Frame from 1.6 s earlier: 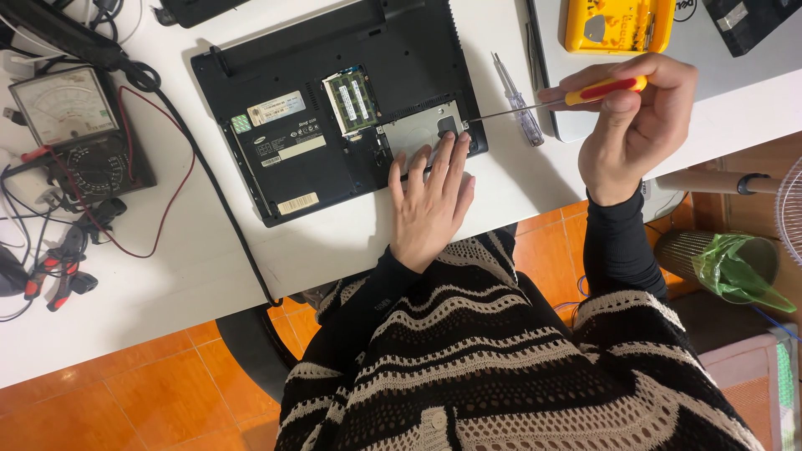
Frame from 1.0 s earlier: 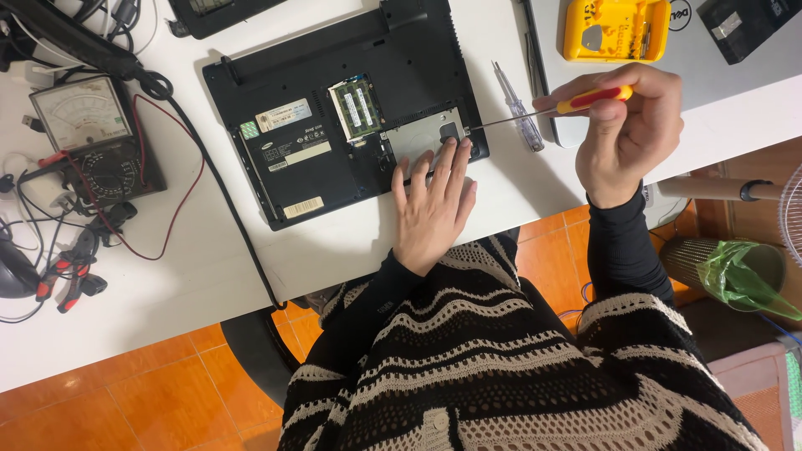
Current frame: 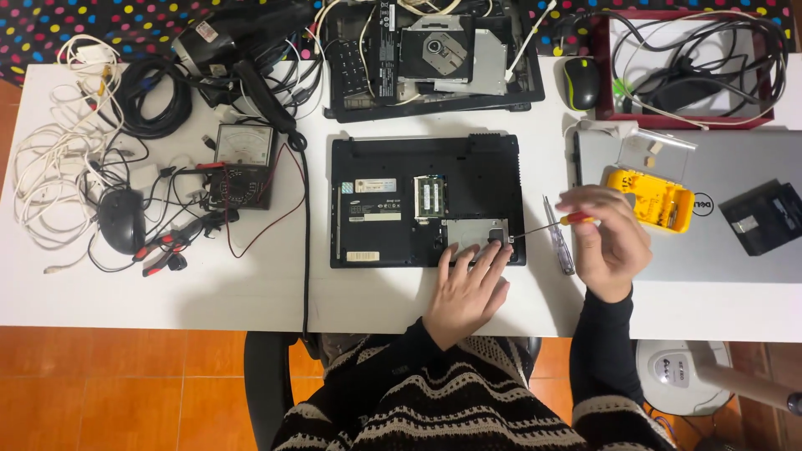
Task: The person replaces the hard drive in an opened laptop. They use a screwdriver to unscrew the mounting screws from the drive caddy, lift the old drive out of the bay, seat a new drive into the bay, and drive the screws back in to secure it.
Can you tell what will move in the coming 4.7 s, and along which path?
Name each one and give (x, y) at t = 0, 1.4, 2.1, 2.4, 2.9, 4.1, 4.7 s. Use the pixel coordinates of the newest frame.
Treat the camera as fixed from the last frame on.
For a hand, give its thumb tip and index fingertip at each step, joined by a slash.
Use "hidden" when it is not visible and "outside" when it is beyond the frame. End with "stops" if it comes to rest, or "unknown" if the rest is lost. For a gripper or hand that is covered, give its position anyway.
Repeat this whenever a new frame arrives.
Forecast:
yellow and red screwdriver: (561, 222) (561, 227) (561, 229) (558, 226) (581, 235) (549, 230) (551, 220)
left hand: (506, 284)/(504, 247) (509, 284)/(507, 249) (512, 286)/(509, 248) (514, 285)/(511, 248) (510, 284)/(510, 248) (485, 279)/(511, 260) (474, 270)/(503, 247)
right hand: (576, 218)/(581, 203) (581, 234)/(593, 211) (589, 228)/(588, 212) (571, 225)/(586, 213) (604, 237)/(597, 217) (555, 235)/(543, 216) (552, 235)/(547, 213)

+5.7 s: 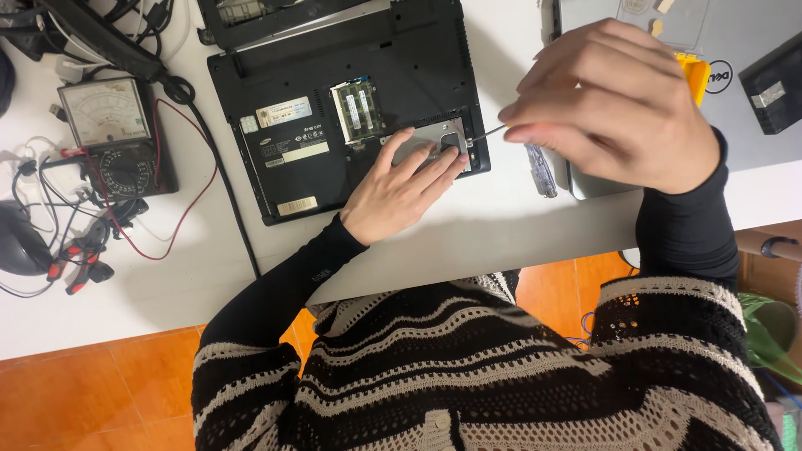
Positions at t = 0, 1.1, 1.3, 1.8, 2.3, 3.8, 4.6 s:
yellow and red screwdriver: (506, 127) (509, 129) (510, 128) (514, 127) (518, 125) (542, 120) (479, 109)
left hand: (432, 184)/(463, 154) (437, 185)/(458, 155) (438, 185)/(458, 154) (440, 185)/(460, 154) (442, 190)/(459, 157) (451, 201)/(448, 187) outside
right hand: (515, 134)/(514, 107) (518, 139)/(495, 112) (511, 145)/(507, 122) (509, 156)/(502, 125) (525, 139)/(516, 106) (529, 168)/(507, 135) (482, 113)/(488, 92)

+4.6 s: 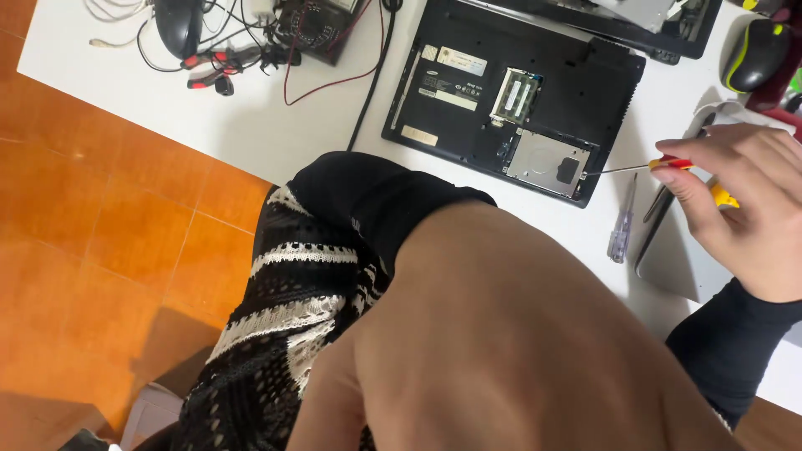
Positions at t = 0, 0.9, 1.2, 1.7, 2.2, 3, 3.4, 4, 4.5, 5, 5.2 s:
yellow and red screwdriver: (652, 164) (671, 157) (658, 167) (651, 173) (678, 161) (691, 157) (697, 155) (719, 152) (793, 166) outside outside
left hand: outside (455, 365)/(522, 389) (694, 173)/(669, 194) (604, 336)/(634, 368) (484, 49)/(483, 48) (449, 4)/outside outside outside (564, 169)/(576, 139) (578, 207)/(606, 168) (572, 202)/(591, 167)
right hand: (651, 169)/(674, 153) (665, 168)/(677, 142) (674, 180)/(681, 154) (653, 183)/(666, 155) (677, 177)/(694, 150) (687, 180)/(702, 155) (699, 167)/(707, 145) (704, 184)/(730, 163) unknown

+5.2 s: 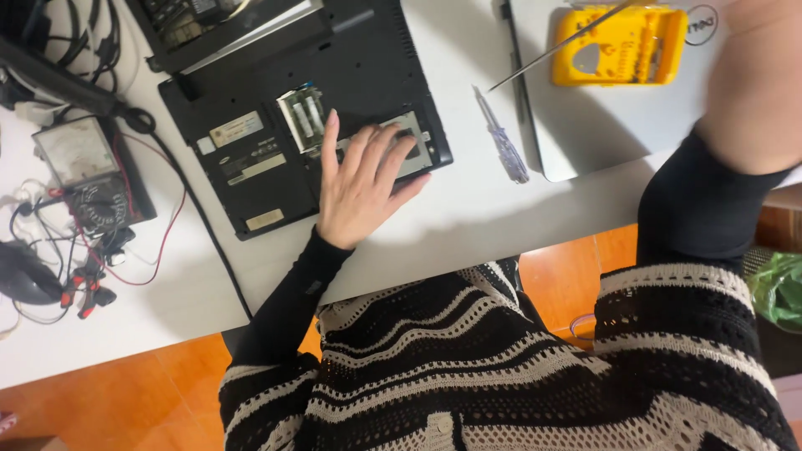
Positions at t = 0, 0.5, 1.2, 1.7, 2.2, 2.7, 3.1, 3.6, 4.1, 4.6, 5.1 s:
yellow and red screwdriver: (601, 19) (409, 93) (404, 96) (402, 98) (398, 93) (393, 107) (401, 109) (383, 124) (388, 126) (387, 119) (375, 132)
left hand: (423, 173)/(408, 136) (417, 176)/(398, 142) (417, 177)/(399, 144) (417, 178)/(398, 145) (416, 177)/(398, 144) (416, 177)/(398, 144) (415, 177)/(398, 145) (410, 179)/(391, 143) (412, 179)/(394, 142) (411, 172)/(393, 138) (404, 172)/(389, 134)
right hand: (575, 63)/(581, 25) (398, 100)/(404, 65) (393, 113)/(392, 77) (391, 121)/(388, 86) (391, 106)/(381, 73) (392, 125)/(371, 99) (393, 128)/(384, 103) (387, 141)/(365, 102) (390, 147)/(368, 114) (392, 141)/(364, 106) (384, 147)/(353, 118)

